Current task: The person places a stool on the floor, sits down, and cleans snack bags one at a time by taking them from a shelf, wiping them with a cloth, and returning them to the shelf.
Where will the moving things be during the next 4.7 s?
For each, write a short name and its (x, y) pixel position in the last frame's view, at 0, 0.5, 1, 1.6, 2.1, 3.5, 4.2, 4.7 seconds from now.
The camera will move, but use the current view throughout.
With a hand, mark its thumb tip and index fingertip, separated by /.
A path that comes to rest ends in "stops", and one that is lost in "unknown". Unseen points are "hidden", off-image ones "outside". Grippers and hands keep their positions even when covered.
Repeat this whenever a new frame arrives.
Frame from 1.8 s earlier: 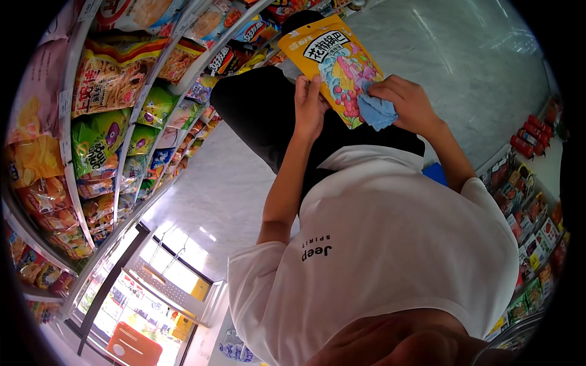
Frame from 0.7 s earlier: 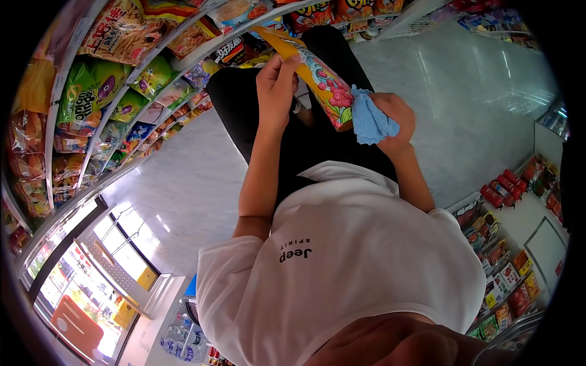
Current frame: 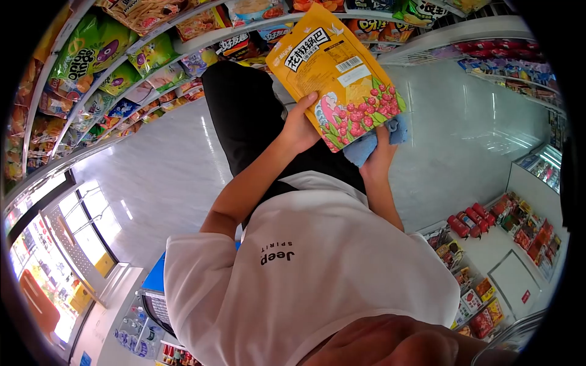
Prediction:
yellow snack bag with floral print: (335, 78) (328, 85) (327, 89) (338, 110) (338, 111) (339, 114) stops
blue cleaning cloth: (374, 142) (363, 148) (375, 140) (372, 130) (369, 132) (348, 108) (322, 63) (323, 90)
left hand: (314, 94)/(330, 86) (320, 99)/(328, 89) (322, 105)/(328, 94) (341, 122)/(346, 111) stops
right hand: (376, 118)/(381, 105) (359, 128)/(368, 114) (374, 122)/(381, 111) (377, 131)/(382, 114) (368, 136)/(377, 120) (349, 114)/(353, 94) (325, 70)/(323, 52) (331, 94)/(321, 77)

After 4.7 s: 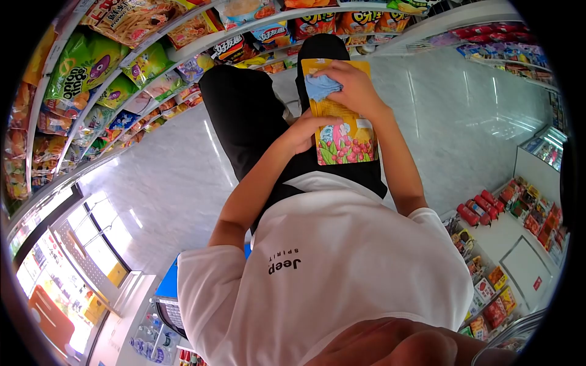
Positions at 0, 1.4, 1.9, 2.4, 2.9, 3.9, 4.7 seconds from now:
yellow snack bag with floral print: (341, 112) (339, 112) (340, 111) (338, 109) (342, 107) (331, 68) (241, 17)
blue cleaning cloth: (321, 87) (347, 92) (351, 149) (369, 115) (399, 135) hidden (356, 86)
left hand: (338, 117)/(343, 107) (324, 94)/(338, 97) (326, 95)/(339, 99) (329, 99)/(338, 100) (333, 104)/(341, 102) (323, 108)/(328, 102) (243, 60)/(225, 49)
right hand: (330, 91)/(317, 74) (350, 102)/(347, 81) (355, 152)/(352, 136) (370, 120)/(376, 104) (401, 143)/(402, 132) (339, 83)/(335, 72) (336, 80)/(329, 71)

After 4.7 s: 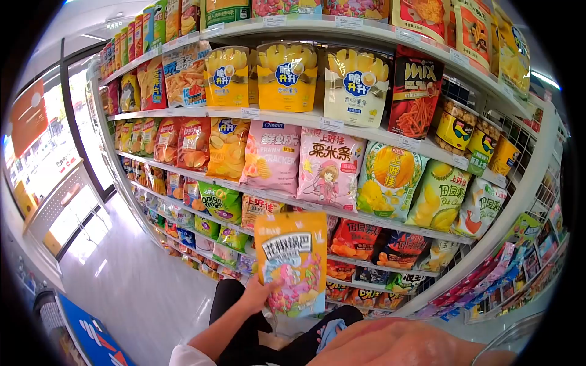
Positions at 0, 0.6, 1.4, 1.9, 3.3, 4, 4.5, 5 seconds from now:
yellow snack bag with floral print: (292, 264) outside outside outside outside stops
cream and red snack bag: (421, 16) (421, 16) (421, 16) (421, 16) (421, 16) (423, 13) (421, 13) outside
left hand: (280, 280)/(277, 271) outside outside outside outside (426, 19)/outside (427, 23)/outside (416, 1)/outside

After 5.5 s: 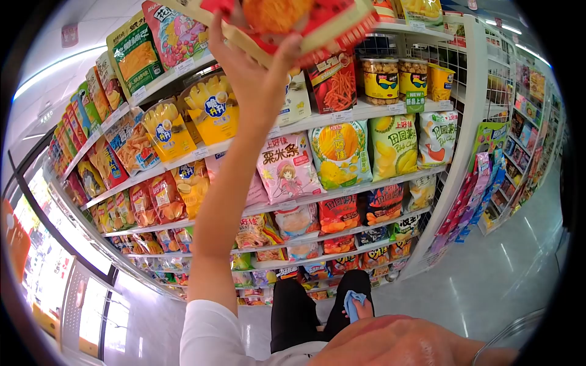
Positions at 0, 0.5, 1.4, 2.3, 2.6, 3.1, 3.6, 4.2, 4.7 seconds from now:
blue cleaning cloth: (353, 303) (358, 308) (368, 317) (364, 289) (359, 284) (352, 325) (350, 309) (343, 279) (328, 285)
cream and red snack bag: (279, 16) (353, 277) (345, 304) (343, 310) stops
left hand: (299, 43)/(225, 20) (343, 313)/(330, 277) (339, 316)/(341, 310) stops
right hand: (354, 299)/(351, 298) (373, 297)/(362, 293) (366, 313)/(369, 309) (364, 291)/(372, 285) (359, 287)/(367, 280) (351, 328)/(357, 318) (350, 313)/(358, 303) (344, 282)/(352, 273) (330, 291)/(334, 280)

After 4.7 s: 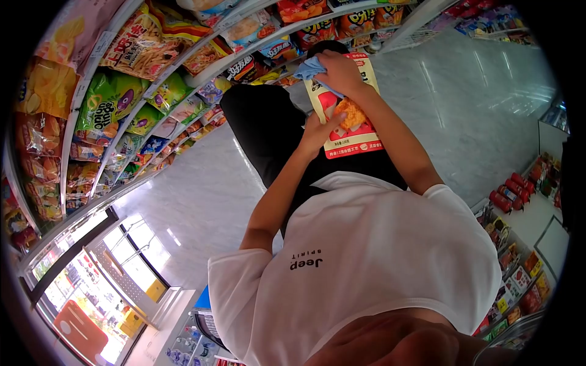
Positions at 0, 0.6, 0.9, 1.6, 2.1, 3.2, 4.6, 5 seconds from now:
blue cleaning cloth: (310, 70) (341, 105) (338, 139) (353, 169) (361, 127) (379, 114) (411, 96) (373, 82)
left hand: (343, 115)/(340, 107) (316, 101)/(342, 103) (313, 100)/(341, 98) (328, 107)/(335, 100) (337, 109)/(337, 103) (334, 120)/(339, 95) (348, 113)/(351, 109) (349, 114)/(350, 110)
right hand: (317, 77)/(317, 59) (349, 111)/(340, 93) (349, 142)/(339, 131) (360, 170)/(353, 159) (362, 132)/(364, 114) (377, 101)/(368, 92) (409, 85)/(410, 81) (372, 87)/(378, 77)

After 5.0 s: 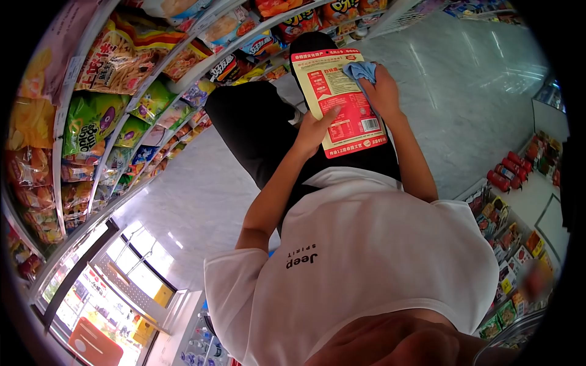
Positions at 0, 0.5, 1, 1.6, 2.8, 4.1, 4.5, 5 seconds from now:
blue cleaning cloth: (361, 72) (351, 48) (330, 51) (312, 76) (349, 159) (335, 56) (353, 64) (374, 111)
left hand: (338, 108)/(339, 103) (338, 108)/(340, 102) (337, 108)/(339, 103) (336, 109)/(337, 105) (319, 99)/(334, 98) (344, 115)/(340, 101) stops
right hand: (360, 77)/(366, 67) (352, 54)/(360, 44) (333, 58)/(336, 39) (321, 81)/(314, 62) (356, 157)/(347, 146) (335, 62)/(343, 50) (351, 68)/(359, 59) (375, 116)/(375, 100)

